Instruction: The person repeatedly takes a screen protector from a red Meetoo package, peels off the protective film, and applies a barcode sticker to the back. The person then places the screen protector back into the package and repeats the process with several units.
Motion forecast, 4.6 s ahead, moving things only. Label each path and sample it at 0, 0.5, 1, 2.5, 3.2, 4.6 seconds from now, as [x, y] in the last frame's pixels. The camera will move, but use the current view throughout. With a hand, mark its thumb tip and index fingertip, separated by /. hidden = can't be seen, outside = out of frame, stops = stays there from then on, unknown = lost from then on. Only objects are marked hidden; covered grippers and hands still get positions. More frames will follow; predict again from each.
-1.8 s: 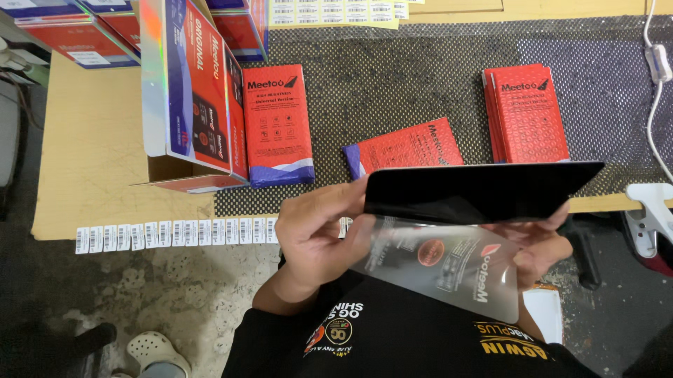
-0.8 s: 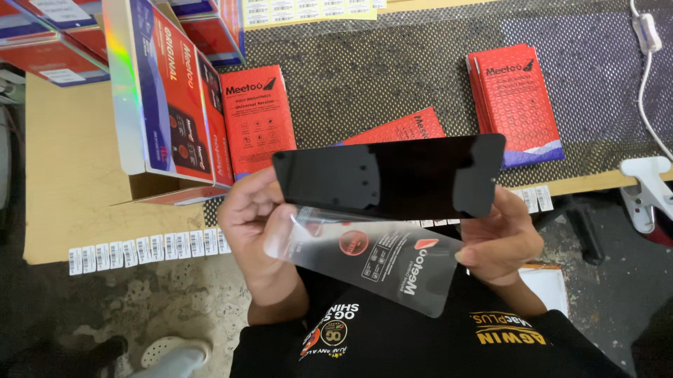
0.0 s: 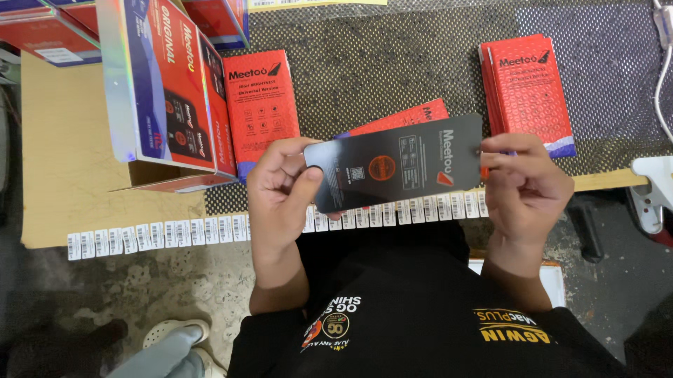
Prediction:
phone screen panel with flex cable: [395, 165] [400, 175] [415, 171] [405, 166] [412, 184] [427, 138]
clear printed protective film: [395, 166] [400, 175] [415, 160] [405, 174] [417, 190] [427, 138]
left hand: [318, 167]/[316, 149] [323, 173]/[323, 151] [340, 168]/[348, 151] [301, 171]/[311, 148] [326, 176]/[335, 161] [342, 171]/[345, 146]
right hand: [499, 162]/[491, 162] [488, 185]/[492, 185] [507, 148]/[510, 147] [524, 160]/[527, 159] [541, 200]/[531, 199] [410, 272]/[398, 163]

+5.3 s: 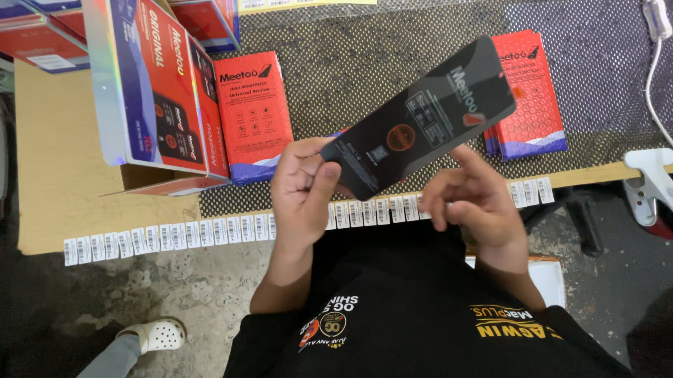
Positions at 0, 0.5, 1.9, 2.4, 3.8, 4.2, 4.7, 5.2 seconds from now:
phone screen panel with flex cable: [421, 120] [438, 123] [387, 170] [372, 183] [391, 98] [353, 89] [351, 103] [401, 130]
clear printed protective film: [421, 120] [438, 123] [387, 170] [372, 183] [391, 98] hidden hidden hidden
left hand: [332, 164]/[331, 147] [403, 202]/[389, 179] [343, 150]/[378, 131] [368, 163]/[359, 130] [391, 180]/[370, 109] [355, 160]/[342, 98] [372, 188]/[343, 104] [398, 214]/[370, 123]
right hand: [449, 210]/[454, 149] [425, 183]/[430, 151] [402, 218]/[395, 193] [392, 222]/[381, 201] [385, 170]/[384, 130] [371, 193]/[390, 129] [407, 220]/[403, 191] [566, 189]/[561, 222]

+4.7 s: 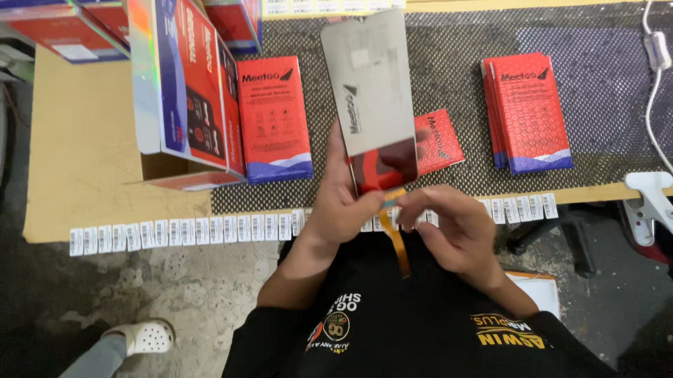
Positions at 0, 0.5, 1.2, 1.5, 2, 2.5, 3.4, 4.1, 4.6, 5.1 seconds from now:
phone screen panel with flex cable: [373, 105] [418, 134] [421, 129] [430, 142] [418, 141] [408, 137] [411, 151] [405, 141] [438, 137] [512, 149]
white barcode sticker: [550, 206] [550, 206] [575, 191] [536, 179] [441, 152] [428, 146] [417, 155] [414, 140] hidden hidden
left hand: [388, 188]/[365, 106] [411, 215]/[390, 126] [423, 206]/[402, 127] [416, 216]/[410, 135] [395, 218]/[391, 146] [395, 214]/[388, 144] [397, 220]/[386, 149] [401, 261]/[379, 138] [408, 199]/[421, 142] [468, 224]/[494, 158]
right hand: [419, 222]/[417, 194] [568, 203]/[562, 234] [568, 195]/[564, 211] [532, 175]/[526, 196] [425, 154]/[445, 151] [409, 147]/[435, 151] [452, 139]/[499, 71] [465, 287]/[440, 272] [450, 225]/[453, 176] [475, 196]/[476, 169]

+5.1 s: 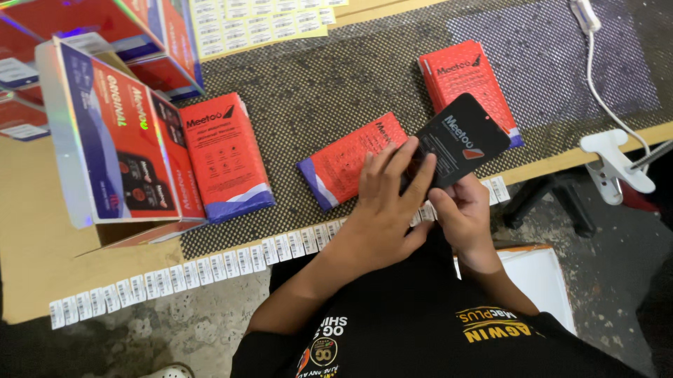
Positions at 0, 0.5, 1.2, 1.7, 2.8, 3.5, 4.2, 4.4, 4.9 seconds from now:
phone screen panel with flex cable: [457, 142] [481, 147] [507, 145] [476, 149] hidden hidden hidden hidden hidden
clear printed protective film: [457, 142] [481, 147] [507, 145] [476, 149] hidden hidden hidden hidden hidden
red Meetoo bubble pouch: [350, 160] [357, 165] [364, 204] [386, 204] [379, 180] [480, 101] [463, 100] stops
red Meetoo bubble pouch: [225, 156] [225, 156] [225, 156] [225, 156] [225, 156] [225, 156] [218, 165] [236, 185] [319, 222]
left hand: [431, 222]/[435, 157] [386, 216]/[371, 177] [381, 235]/[381, 167] [403, 238]/[395, 161] [398, 214]/[334, 142] [241, 250]/[237, 214] [241, 248]/[227, 212] [236, 244]/[230, 226] [282, 265]/[270, 247]
right hand: [436, 193]/[434, 166] [475, 174]/[480, 152] [507, 178]/[513, 155] [464, 191]/[470, 167] [383, 229]/[381, 204] [501, 114]/[514, 93] [421, 164]/[418, 154] [372, 201]/[367, 189] [400, 197]/[387, 155]

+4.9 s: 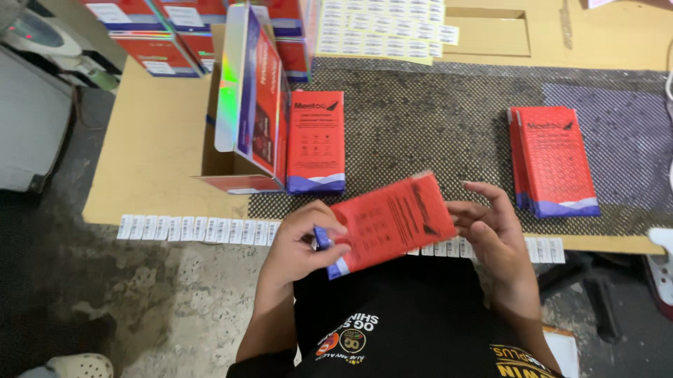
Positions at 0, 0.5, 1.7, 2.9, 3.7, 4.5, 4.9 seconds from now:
red Meetoo bubble pouch: [386, 224] [428, 216] [438, 178] [507, 180] stops
phone screen panel with flex cable: hidden hidden [552, 200] [467, 178] [428, 128] [443, 124] [447, 129]
left hand: [353, 248]/[347, 229] [405, 250]/[400, 182] [408, 215]/[395, 156] [416, 226]/[441, 183] [440, 256]/[433, 148] [447, 209]/[437, 131] [459, 215]/[453, 133]
right hand: [475, 224]/[469, 184] [487, 220]/[496, 217] [612, 214]/[589, 226] [530, 166]/[540, 118] [428, 229]/[427, 229] [440, 218]/[445, 220] [447, 226]/[448, 226]

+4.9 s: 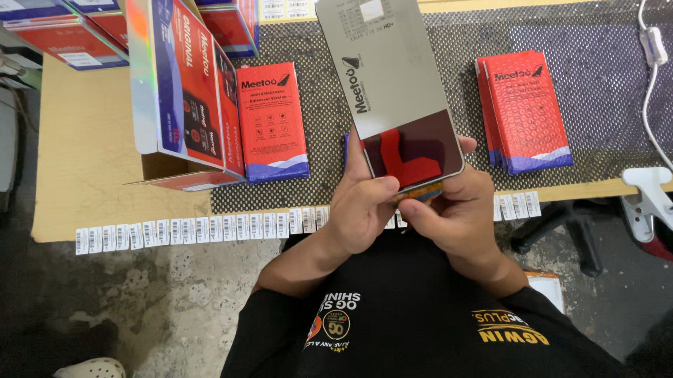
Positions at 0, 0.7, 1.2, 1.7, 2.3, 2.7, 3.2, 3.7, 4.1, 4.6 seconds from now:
phone screen panel with flex cable: [390, 92] [376, 97] [377, 96] [380, 99] [366, 77] [345, 65] [346, 67] [333, 60] [400, 88] [417, 98]
left hand: [411, 188]/[397, 97] [399, 197]/[387, 108] [390, 196]/[388, 112] [384, 199]/[377, 124] [371, 158]/[378, 107] [355, 147]/[347, 77] [376, 171]/[365, 86] [371, 177]/[360, 86] [399, 199]/[397, 118] [431, 212]/[428, 134]
right hand: [404, 200]/[407, 198] [393, 203]/[393, 200] [423, 196]/[419, 216] [418, 200]/[398, 191] [382, 199]/[387, 200] [393, 224]/[388, 212] [405, 275]/[400, 269] [418, 276]/[410, 259] [415, 203]/[423, 178] [421, 196]/[430, 166]

